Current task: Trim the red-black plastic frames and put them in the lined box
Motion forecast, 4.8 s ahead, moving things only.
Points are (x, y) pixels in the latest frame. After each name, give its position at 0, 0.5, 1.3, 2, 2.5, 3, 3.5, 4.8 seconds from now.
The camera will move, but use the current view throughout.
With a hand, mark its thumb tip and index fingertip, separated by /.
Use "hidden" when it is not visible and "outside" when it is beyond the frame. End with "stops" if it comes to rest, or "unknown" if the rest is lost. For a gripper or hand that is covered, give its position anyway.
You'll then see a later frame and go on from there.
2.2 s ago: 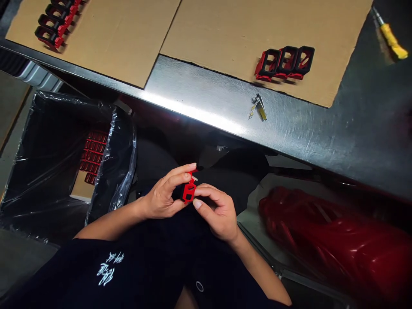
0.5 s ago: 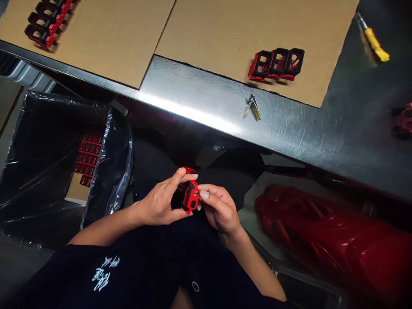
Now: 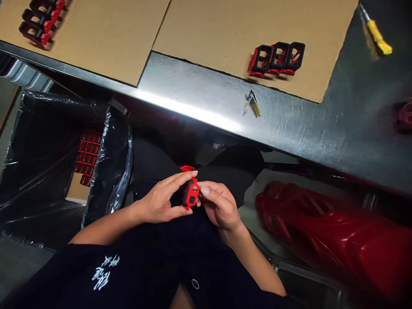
red-black plastic frame: (191, 194) (191, 194) (191, 193) (190, 194) (192, 192) (192, 195) (186, 184) (192, 198)
metal nail clipper: (252, 103) (252, 103) (252, 103) (252, 103) (252, 103) (252, 103) (252, 103) (206, 209)
left hand: (192, 212)/(193, 170) (191, 214)/(197, 174) (191, 203)/(199, 176) (190, 209)/(191, 169) (186, 197)/(186, 187) (189, 213)/(186, 165) (188, 205)/(189, 167) (190, 214)/(202, 175)
right hand: (200, 188)/(190, 190) (199, 185)/(191, 193) (200, 184)/(195, 195) (199, 184)/(193, 193) (192, 199)/(191, 187) (201, 188)/(192, 187) (185, 195)/(180, 194) (203, 217)/(197, 215)

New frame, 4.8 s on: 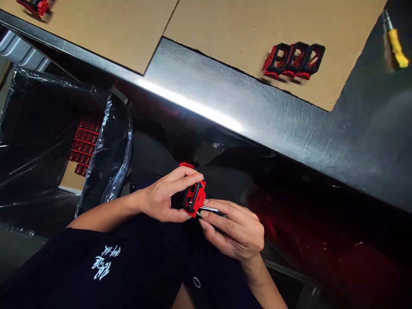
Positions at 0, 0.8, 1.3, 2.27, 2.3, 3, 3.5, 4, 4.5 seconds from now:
red-black plastic frame: (194, 197) (192, 197) (188, 196) (174, 184) (174, 184) (180, 193) (183, 191) (177, 187) (179, 181)
metal nail clipper: (209, 210) (205, 211) (202, 213) (212, 171) (215, 167) (251, 99) stops
left hand: (189, 213)/(208, 175) (190, 219)/(204, 175) (187, 221)/(199, 173) (180, 210)/(170, 170) (180, 210)/(170, 171) (184, 208)/(174, 188) (185, 212)/(178, 179) (180, 216)/(177, 163) (181, 205)/(175, 160)
right hand: (203, 217)/(199, 215) (198, 217)/(195, 218) (197, 220)/(192, 217) (213, 183)/(222, 173) (216, 178)/(225, 167) (189, 191)/(184, 182) (187, 204)/(179, 194) (180, 209)/(179, 189) (179, 202)/(181, 187)

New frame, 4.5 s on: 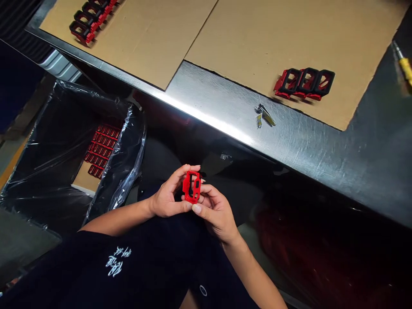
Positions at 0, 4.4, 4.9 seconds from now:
red-black plastic frame: (323, 83) (192, 166) (198, 172)
red-black plastic frame: (306, 82) (190, 169) (184, 174)
left hand: (193, 211)/(190, 167) (201, 177)/(196, 163) (197, 173)/(198, 170)

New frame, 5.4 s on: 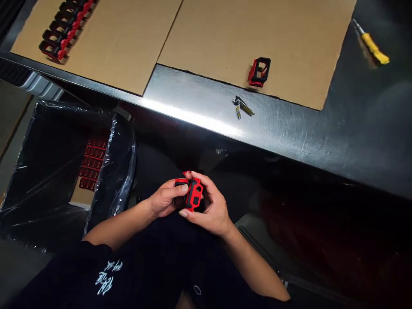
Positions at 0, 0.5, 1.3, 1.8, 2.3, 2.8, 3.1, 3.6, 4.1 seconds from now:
red-black plastic frame: (195, 195) (193, 193) (195, 194) (194, 194) (193, 191) (193, 196) (195, 197) (188, 190) (187, 193)
red-black plastic frame: (181, 191) (173, 195) (174, 194) (175, 198) (175, 197) (175, 198) (173, 198) (170, 198) (173, 199)
left hand: (188, 186)/(196, 190) (186, 182)/(187, 182) (187, 196)/(191, 188) (190, 205)/(192, 188) (190, 205)/(193, 184) (188, 205)/(195, 186) (185, 199)/(196, 187) (183, 206)/(186, 171) (191, 213)/(187, 170)
right hand: (179, 212)/(190, 173) (179, 207)/(191, 171) (181, 206)/(191, 173) (185, 205)/(191, 174) (196, 209)/(200, 181) (194, 206)/(193, 204) (197, 208)/(191, 207) (188, 206)/(185, 207) (187, 203)/(183, 208)

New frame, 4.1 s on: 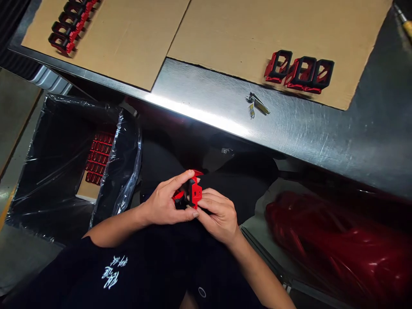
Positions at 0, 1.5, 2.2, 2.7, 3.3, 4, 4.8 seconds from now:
red-black plastic frame: (194, 193) (203, 196) (207, 203) (201, 201) (190, 193) (187, 195) (193, 204)
metal nail clipper: (257, 104) (257, 104) (257, 104) (257, 104) (257, 104) (259, 129) (209, 216)
left hand: (197, 214)/(195, 170) (195, 210)/(194, 181) (203, 228)/(202, 178) (204, 219)/(196, 169) (192, 208)/(196, 176) (191, 217)/(189, 175) (195, 229)/(194, 181)
right hand: (193, 203)/(189, 208) (204, 200)/(200, 187) (213, 198)/(200, 190) (207, 195)/(196, 191) (199, 187)/(198, 182) (252, 137)/(256, 131) (204, 224)/(203, 225)

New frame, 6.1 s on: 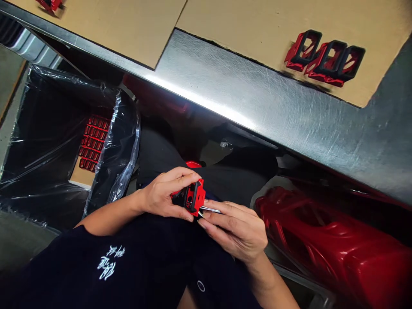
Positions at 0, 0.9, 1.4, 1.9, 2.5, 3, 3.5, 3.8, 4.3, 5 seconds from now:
red-black plastic frame: (194, 197) (189, 193) (181, 188) (187, 191) (195, 197) (195, 196) (194, 195) (191, 192) (184, 188) (185, 191)
red-black plastic frame: (178, 197) (173, 190) (165, 190) (171, 190) (178, 200) (177, 196) (176, 192) (175, 190) (168, 188) (169, 191)
metal nail clipper: (209, 210) (201, 202) (288, 103) (289, 101) (211, 211) (210, 208) (208, 209) (201, 206) (217, 193) (296, 97)
left hand: (192, 225)/(202, 175) (189, 217)/(196, 175) (187, 214)/(176, 176) (191, 213)/(191, 174) (191, 207)/(205, 175) (193, 209)/(205, 175) (193, 217)/(203, 175) (193, 216)/(197, 177) (192, 216)/(181, 174) (192, 214)/(179, 180)
right hand: (202, 219)/(202, 220) (203, 209)/(201, 210) (269, 115)/(290, 111) (265, 118)/(308, 101) (215, 211)/(211, 208) (206, 214)/(202, 215) (203, 215)/(200, 215) (203, 212)/(198, 212) (216, 201)/(217, 200) (280, 110)/(295, 106)

